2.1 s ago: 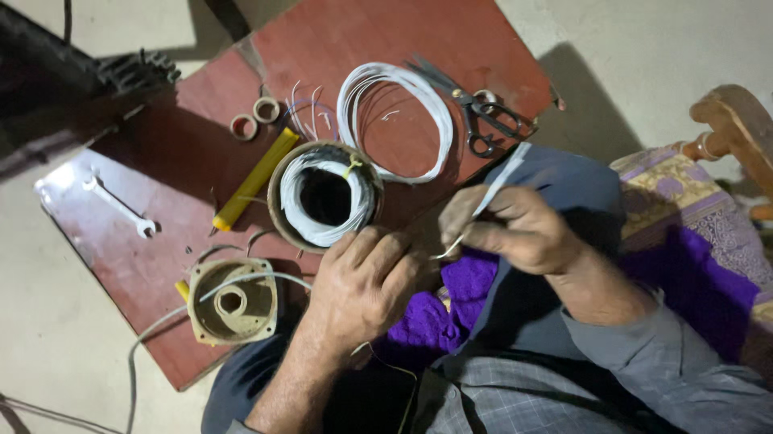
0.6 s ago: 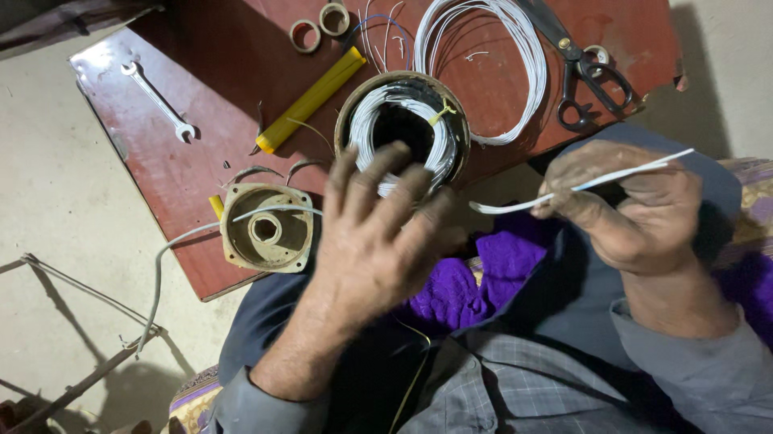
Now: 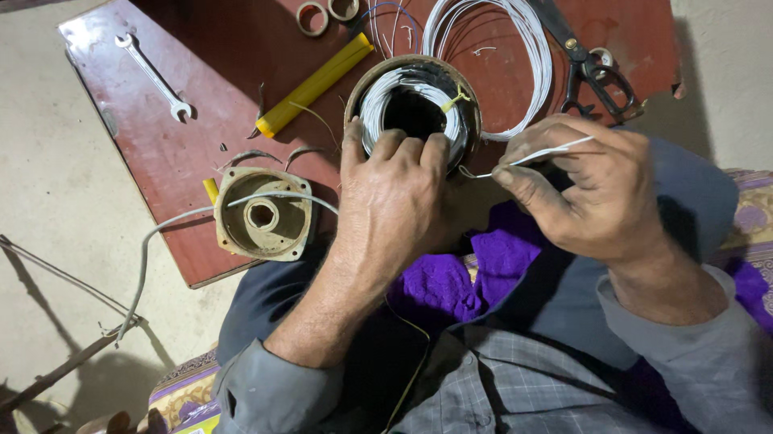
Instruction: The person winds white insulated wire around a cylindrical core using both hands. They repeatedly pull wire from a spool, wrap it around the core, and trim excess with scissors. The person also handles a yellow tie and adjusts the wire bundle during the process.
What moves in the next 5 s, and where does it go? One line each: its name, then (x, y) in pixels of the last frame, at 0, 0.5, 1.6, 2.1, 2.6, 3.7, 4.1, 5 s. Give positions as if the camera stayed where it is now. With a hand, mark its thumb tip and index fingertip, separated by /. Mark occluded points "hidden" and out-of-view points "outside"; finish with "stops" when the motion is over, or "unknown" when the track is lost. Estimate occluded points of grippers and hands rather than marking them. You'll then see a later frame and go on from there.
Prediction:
short white wire strands: (529, 158) (513, 167) (536, 166) (491, 121) (536, 165) (508, 208) (507, 206) (504, 201)
left hand: (447, 189)/(434, 141) (443, 163)/(442, 137) (444, 174)/(438, 144) (438, 158)/(440, 140) (441, 163)/(443, 138) (461, 178)/(442, 130) stops
right hand: (497, 171)/(514, 163) (493, 181)/(503, 162) (500, 171)/(511, 165) (487, 147)/(496, 130) (501, 165)/(521, 166) (479, 187)/(499, 190) (480, 179)/(496, 185) (481, 186)/(493, 185)

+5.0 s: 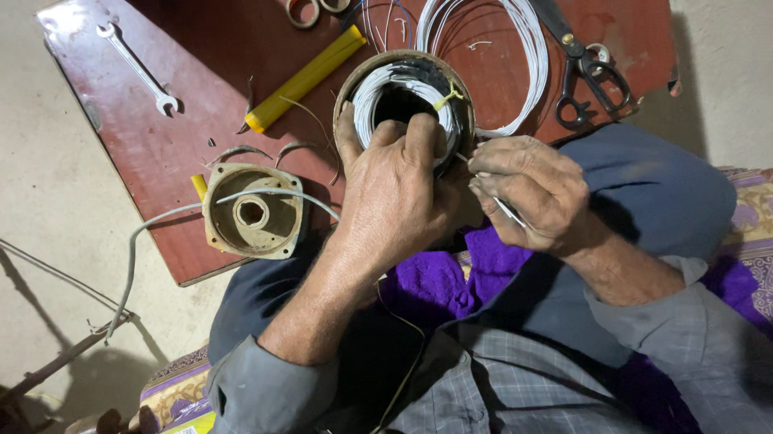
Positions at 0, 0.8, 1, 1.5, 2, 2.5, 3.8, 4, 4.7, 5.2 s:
short white wire strands: (498, 200) (549, 227) (575, 248) (649, 270) (584, 226) (560, 231) (497, 265) (552, 231) (517, 156) (497, 176)
left hand: (453, 178)/(432, 142) (257, 235)/(239, 211) (261, 252)/(253, 225) (269, 311)/(266, 288) (269, 201)/(254, 180) (393, 191)/(398, 176) (438, 219)/(443, 158) (440, 210)/(426, 155) (439, 193)/(432, 147) (439, 208)/(432, 127)
right hand: (474, 185)/(487, 184) (520, 200)/(524, 177) (546, 232)/(551, 218) (609, 251)/(606, 224) (563, 225)/(552, 211) (568, 278)/(571, 255) (485, 295)/(505, 274) (555, 252)/(561, 227) (523, 147)/(523, 133) (500, 175)/(502, 161)

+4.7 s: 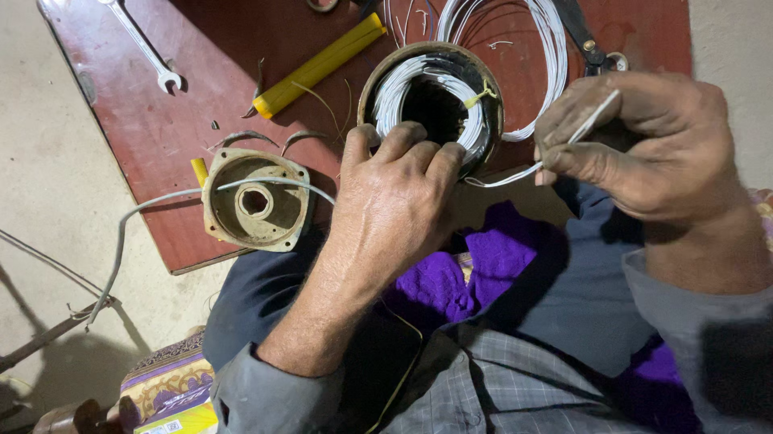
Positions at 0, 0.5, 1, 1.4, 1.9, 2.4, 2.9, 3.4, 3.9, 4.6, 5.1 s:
cylindrical motor housing with white windings: (430, 108) (430, 111) (429, 108) (431, 109) (429, 108) (431, 111) (440, 119) (449, 164) (450, 154) (451, 149) (455, 161)
short white wire strands: (546, 162) (523, 180) (503, 145) (516, 159) (493, 123) (504, 174) (489, 222) (496, 286) (525, 286) (547, 341) (508, 291)
left hand: (455, 194)/(454, 146) (457, 209)/(460, 125) (447, 216)/(459, 105) (443, 219)/(465, 94) (438, 224)/(454, 89) (450, 195)/(446, 89) (415, 108)/(387, 52) (424, 176)/(400, 115) (396, 186)/(391, 130) (401, 184)/(387, 138) (399, 191)/(386, 141)
right hand: (554, 152)/(553, 137) (527, 180)/(528, 165) (490, 162)/(499, 150) (510, 162)/(516, 155) (499, 138)/(505, 128) (500, 181)/(504, 175) (477, 227)/(485, 220) (483, 287)/(496, 271) (508, 319)/(523, 274) (563, 361)/(573, 346) (474, 298)/(501, 286)

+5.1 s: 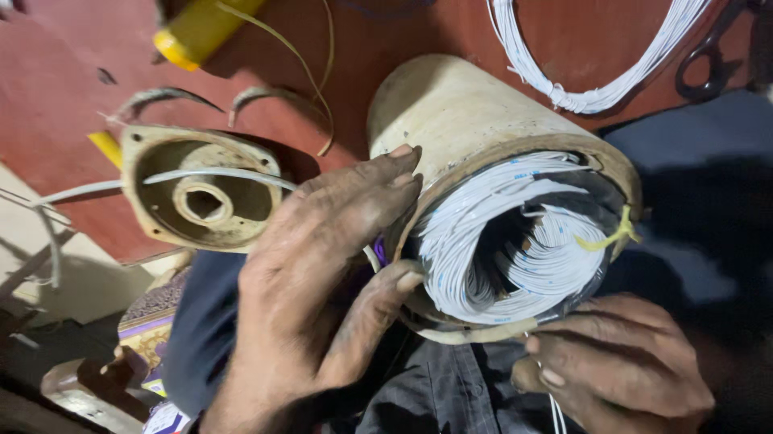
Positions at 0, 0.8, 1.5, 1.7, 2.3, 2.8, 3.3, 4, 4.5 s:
short white wire strands: (547, 383) (566, 329) (588, 398) (575, 411) (575, 411) (575, 411) (575, 411) (575, 411) (545, 371)
grey strip of tape: (273, 93) (273, 93) (273, 93) (291, 107) (372, 172) (506, 279) (603, 282) (597, 281) (590, 301)
left hand: (417, 273)/(398, 191) (548, 384)/(609, 386) (572, 411)/(605, 365) (338, 196)/(335, 163) (288, 47)/(283, 26) (496, 285)/(490, 257) (481, 319)/(482, 293) (478, 358)/(441, 356) (511, 361)/(568, 382)
right hand: (500, 369)/(539, 374) (552, 295)/(558, 263) (707, 40)/(705, 25) (688, 11)/outside (627, 34)/outside (515, 318)/(536, 335) (625, 265)/(657, 236) (683, 238)/(636, 241) (651, 324)/(630, 289)

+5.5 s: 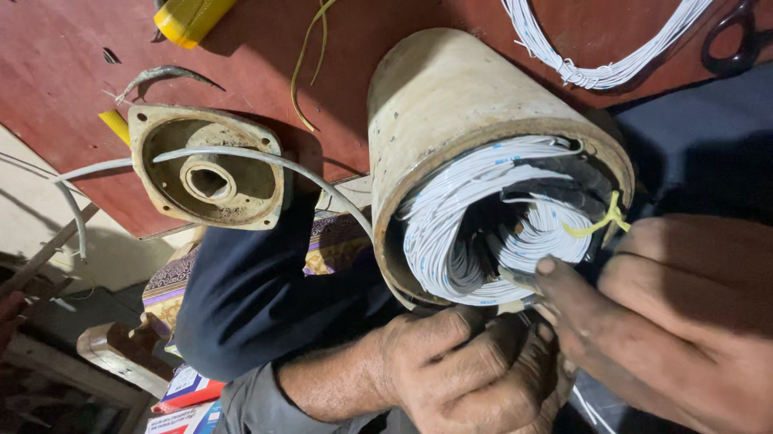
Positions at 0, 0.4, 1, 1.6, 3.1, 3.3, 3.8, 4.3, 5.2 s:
cylindrical motor housing with white windings: (499, 175) (499, 175) (499, 175) (499, 175) (454, 106) (446, 120) (446, 141) stops
short white wire strands: (577, 395) (537, 350) (590, 386) (621, 274) (621, 274) (621, 274) (621, 274) (688, 262) (590, 268)
grey strip of tape: (531, 285) (521, 275) (628, 229) (703, 205) hidden hidden outside outside (669, 215)
left hand: (515, 345)/(552, 350) (535, 371)/(546, 364) (534, 341)/(558, 345) (540, 352)/(513, 320) (500, 212)/(478, 189) (520, 239)/(505, 215) outside (708, 400)/(754, 296) (693, 364)/(693, 348)
right hand: (569, 320)/(537, 276) (565, 308)/(546, 281) (645, 268)/(653, 235) (659, 234)/(706, 200) outside outside outside outside outside

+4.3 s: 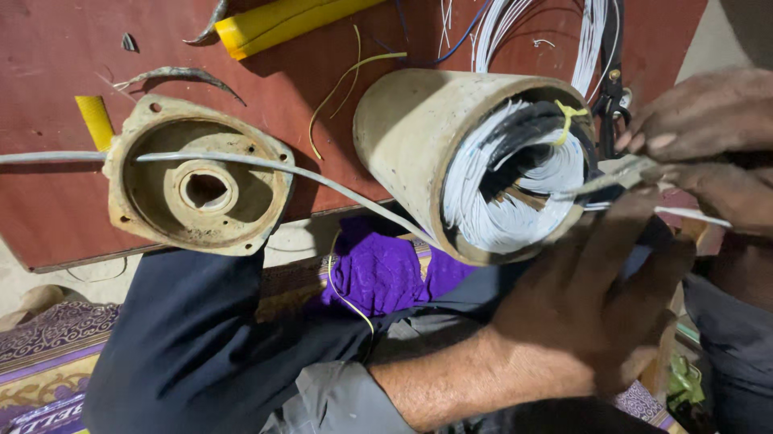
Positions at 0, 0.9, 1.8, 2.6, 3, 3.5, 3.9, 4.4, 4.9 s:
short white wire strands: (664, 211) (606, 229) (611, 228) (609, 235) (605, 234) (595, 226) (594, 227) hidden hidden
grey strip of tape: (610, 180) (626, 219) (610, 205) (605, 209) (600, 214) (601, 204) (605, 201) (609, 197) (596, 195)
left hand: (655, 336)/(677, 244) (648, 305)/(648, 291) (664, 319)/(686, 300) (699, 362)/(704, 321) (664, 342)/(698, 317) (658, 332)/(695, 321) (666, 342)/(698, 315) (669, 342)/(677, 320) (661, 344)/(686, 321)
right hand: (657, 166)/(632, 164) (673, 224)/(665, 194) (634, 244)/(621, 188) (654, 234)/(631, 198) (652, 229)/(646, 200) (641, 223)/(622, 198) (661, 199)/(646, 176) (656, 195)/(648, 170) (640, 206)/(618, 180)

